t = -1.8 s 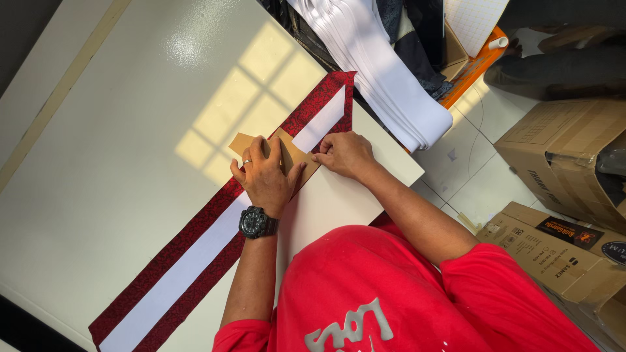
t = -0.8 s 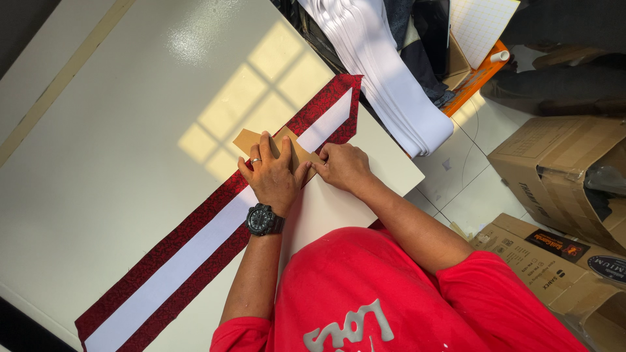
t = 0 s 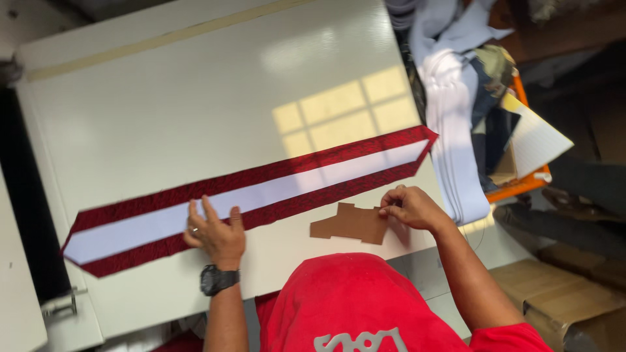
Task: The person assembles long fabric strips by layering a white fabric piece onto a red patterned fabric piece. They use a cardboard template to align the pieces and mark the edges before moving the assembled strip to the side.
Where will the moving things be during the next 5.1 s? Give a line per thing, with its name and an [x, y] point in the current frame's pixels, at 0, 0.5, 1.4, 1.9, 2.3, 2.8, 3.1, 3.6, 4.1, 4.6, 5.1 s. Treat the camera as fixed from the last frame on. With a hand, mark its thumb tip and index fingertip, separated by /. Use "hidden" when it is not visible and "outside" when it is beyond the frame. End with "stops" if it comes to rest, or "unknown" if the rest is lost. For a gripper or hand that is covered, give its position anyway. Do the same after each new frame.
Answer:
brown cardboard template: [352, 224] [396, 269] stops
red strip with white lining: [249, 198] [258, 194] [291, 178] [288, 171] [234, 145] stops
left hand: [238, 206]/[205, 196] [203, 222]/[170, 223] [214, 216]/[184, 220] [212, 212]/[180, 218] [213, 308]/[186, 325] outside outside outside outside outside outside
right hand: [383, 210]/[384, 208] [383, 176]/[390, 157] [390, 161]/[394, 145] [390, 158]/[394, 141] [381, 161]/[383, 146] [334, 179]/[335, 167] [275, 268]/[274, 258] outside outside outside outside

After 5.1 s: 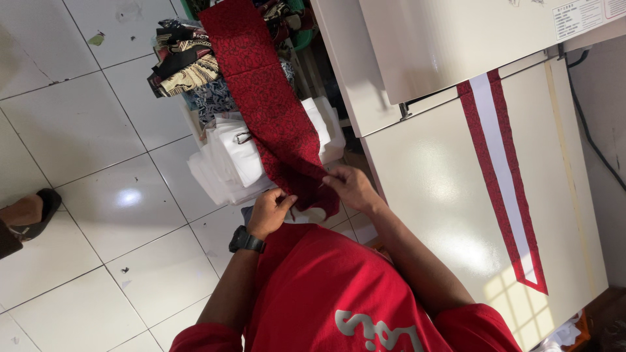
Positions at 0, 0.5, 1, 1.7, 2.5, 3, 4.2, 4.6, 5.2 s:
red patterned fabric strip: [262, 93] [277, 100] [350, 71] [540, 319] outside [553, 329] hidden [569, 305] [569, 305]
left hand: [296, 198]/[289, 203] [315, 181]/[314, 186] [368, 104]/[371, 112] [350, 317]/[329, 296] [424, 257]/[416, 251] [437, 183]/[434, 174] unknown
right hand: [326, 180]/[328, 183] [322, 197]/[320, 190] [344, 208]/[341, 200] [525, 171]/[549, 154] outside outside outside outside outside

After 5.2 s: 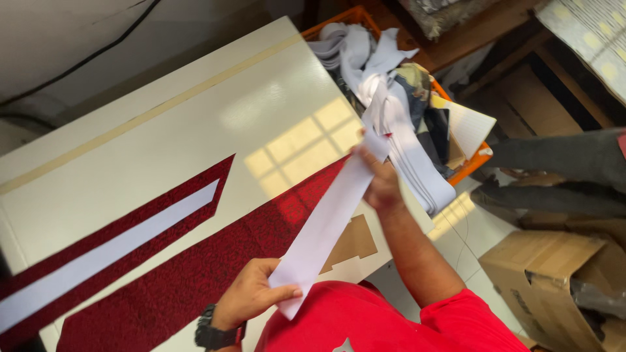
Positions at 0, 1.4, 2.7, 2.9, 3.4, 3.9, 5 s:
red patterned fabric strip: [220, 262] [220, 262] [220, 262] [220, 262] [220, 262] [238, 260] [262, 238]
white fabric strip: [333, 215] [260, 247] [265, 244] [264, 245] [262, 242] [264, 238] [256, 226]
left hand: [296, 290]/[300, 278] [102, 338]/[100, 341] [107, 332]/[100, 349] [110, 329]/[108, 343] [112, 329]/[112, 342] [161, 295]/[138, 304] [170, 284]/[141, 296]
right hand: [366, 152]/[365, 135] [370, 176]/[375, 173] [369, 176]/[374, 174] [367, 176]/[372, 174] [365, 175]/[371, 172] [365, 170]/[369, 170] [378, 141]/[384, 145]

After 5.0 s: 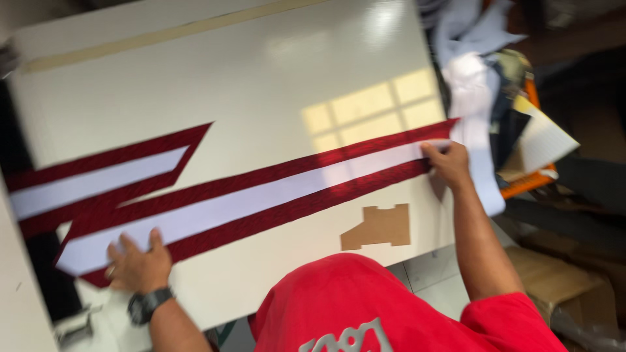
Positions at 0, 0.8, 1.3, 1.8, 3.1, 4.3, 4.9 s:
brown cardboard template: [379, 227] [379, 227] [379, 227] [356, 224] [198, 226] stops
white fabric strip: [264, 197] [281, 193] [283, 191] [254, 200] [229, 221] stops
right hand: [424, 144]/[427, 151] [430, 136]/[433, 140] [432, 134]/[442, 132] [387, 236]/[387, 195] [177, 241]/[180, 233] [175, 236]/[175, 224] [175, 235]/[176, 222]

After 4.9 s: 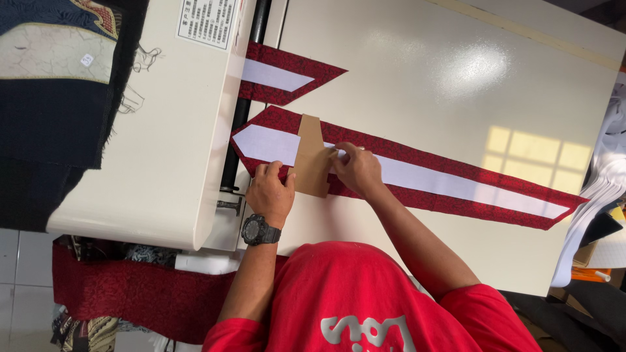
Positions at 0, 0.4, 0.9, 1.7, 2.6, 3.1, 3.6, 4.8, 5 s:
brown cardboard template: [313, 159] [315, 162] [316, 162] [318, 166] [318, 166] [316, 167] [316, 172] [318, 164] [318, 165]
left hand: [293, 175]/[280, 165] [295, 177]/[283, 164] [295, 181]/[284, 166] [298, 181]/[291, 173] [294, 177]/[286, 174] stops
right hand: [336, 158]/[338, 147] [325, 131]/[313, 120] [317, 135]/[311, 121] [317, 144]/[314, 126] [301, 132]/[299, 131] [298, 131]/[299, 131] [297, 144]/[300, 142] [312, 133]/[314, 129] [311, 134]/[310, 132]

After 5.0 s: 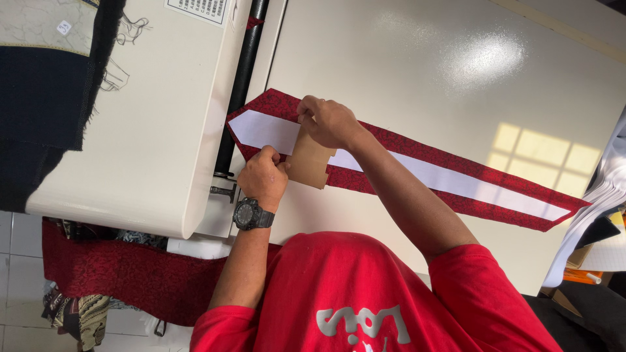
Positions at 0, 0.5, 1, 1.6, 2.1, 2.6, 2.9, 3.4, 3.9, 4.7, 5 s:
brown cardboard template: [311, 151] [306, 167] [308, 154] [307, 163] [307, 156] [309, 146] [310, 143] [321, 144] [418, 166] [517, 174] [520, 177]
left hand: [285, 162]/[275, 161] [285, 162]/[275, 160] [284, 163]/[274, 161] [284, 163]/[275, 159] [284, 164]/[274, 160] [292, 161]/[277, 163] [297, 166]/[279, 158] [299, 158]/[289, 160] [402, 183]/[393, 180] [501, 198]/[507, 182] [511, 199]/[531, 175]
right hand: [305, 117]/[304, 115] [297, 144]/[290, 131] [310, 121]/[299, 113] [303, 137]/[295, 130] [306, 130]/[302, 118] [345, 137]/[347, 132] [364, 165]/[365, 162] [360, 186]/[359, 179] [430, 201]/[418, 202] [507, 196]/[496, 200] [514, 203]/[514, 196]

